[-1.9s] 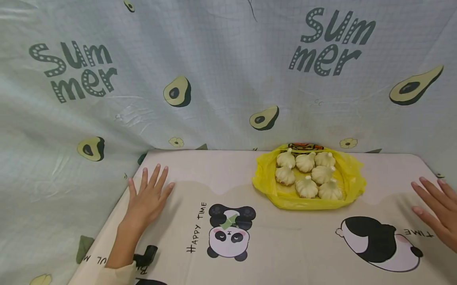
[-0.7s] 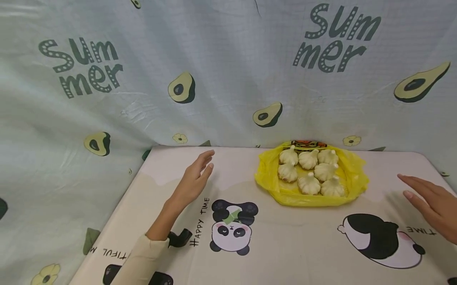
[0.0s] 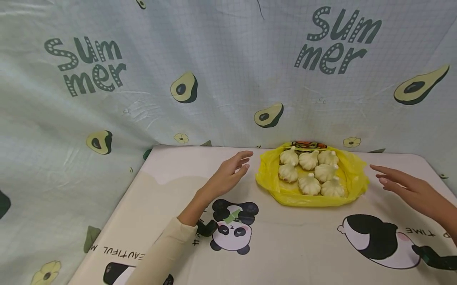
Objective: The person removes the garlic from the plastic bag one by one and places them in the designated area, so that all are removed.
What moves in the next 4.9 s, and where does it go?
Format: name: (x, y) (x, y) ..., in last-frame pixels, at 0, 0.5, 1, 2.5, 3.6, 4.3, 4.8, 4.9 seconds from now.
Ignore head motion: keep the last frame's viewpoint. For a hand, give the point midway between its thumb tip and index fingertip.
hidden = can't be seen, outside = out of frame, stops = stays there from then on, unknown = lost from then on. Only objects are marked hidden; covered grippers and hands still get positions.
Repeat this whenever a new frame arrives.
white garlic bulb: (288, 173) (288, 173) (288, 173) (288, 175) (286, 174) (266, 162) (250, 162) (248, 163)
left hand: (248, 159) (271, 164) (285, 168) (290, 170) (288, 168) (266, 155) (251, 155) (248, 156)
right hand: (370, 174) (353, 173) (349, 176) (351, 178) (350, 177) (350, 179) (351, 183) (351, 183)

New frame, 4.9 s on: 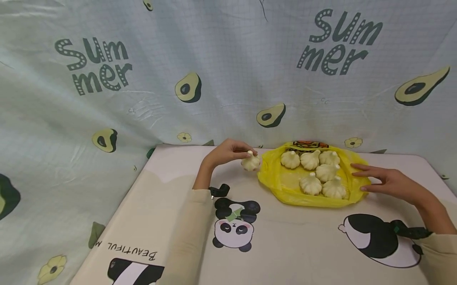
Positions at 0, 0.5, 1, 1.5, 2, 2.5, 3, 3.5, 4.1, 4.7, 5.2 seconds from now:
white garlic bulb: (251, 162) (240, 162) (231, 162) (222, 162) (218, 165) (211, 158) (208, 153) stops
left hand: (250, 155) (239, 155) (229, 155) (219, 157) (215, 159) (208, 152) (204, 148) (205, 147) (206, 146) (223, 136) (253, 147)

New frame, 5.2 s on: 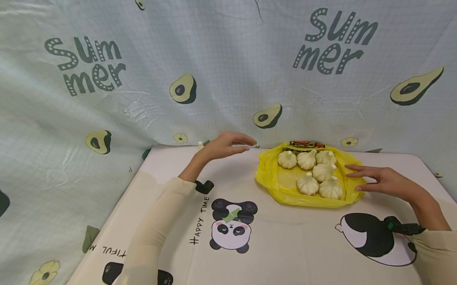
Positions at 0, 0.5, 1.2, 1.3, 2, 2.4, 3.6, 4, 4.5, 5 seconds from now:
white garlic bulb: (307, 184) (307, 184) (307, 184) (307, 184) (307, 184) (307, 185) (307, 182) (299, 176) (281, 169) (259, 166)
left hand: (249, 147) (285, 158) (304, 168) (304, 169) (309, 176) (308, 178) (307, 175) (300, 170) (280, 164) (259, 163)

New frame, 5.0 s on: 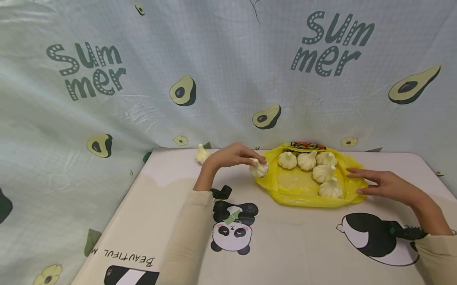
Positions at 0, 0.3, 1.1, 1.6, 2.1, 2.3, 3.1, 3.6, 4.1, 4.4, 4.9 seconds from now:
white garlic bulb: (258, 168) (248, 169) (231, 169) (218, 160) (219, 157) stops
left hand: (259, 164) (248, 164) (230, 164) (219, 155) (218, 152) (217, 150) (215, 150) (216, 151) (216, 151) (215, 151) (223, 139)

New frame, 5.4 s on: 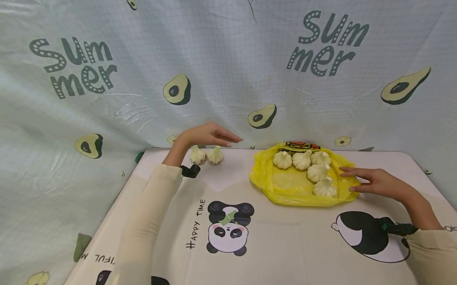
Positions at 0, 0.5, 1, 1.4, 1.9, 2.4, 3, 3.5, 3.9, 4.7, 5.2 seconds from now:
white garlic bulb: (318, 173) (318, 173) (318, 173) (318, 173) (318, 173) (318, 173) (318, 173) (315, 173) (312, 172) (300, 174) (292, 177)
left hand: (233, 145) (249, 154) (272, 160) (291, 168) (316, 163) (332, 163) (325, 169) (321, 169) (318, 167) (306, 167) (295, 170)

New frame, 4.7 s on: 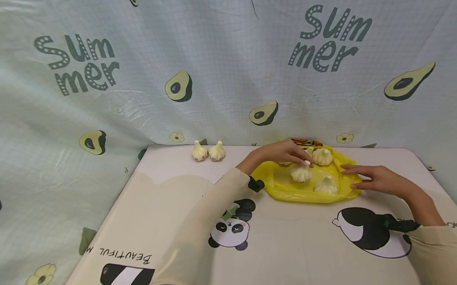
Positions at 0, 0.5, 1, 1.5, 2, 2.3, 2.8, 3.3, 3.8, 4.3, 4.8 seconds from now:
white garlic bulb: (301, 172) (293, 175) (284, 175) (278, 174) (273, 170) (266, 169) (255, 162) (246, 157) (241, 156) (238, 154) (237, 154)
left hand: (307, 165) (296, 168) (286, 169) (278, 168) (273, 164) (267, 162) (255, 156) (245, 149) (241, 149) (238, 147) (236, 147)

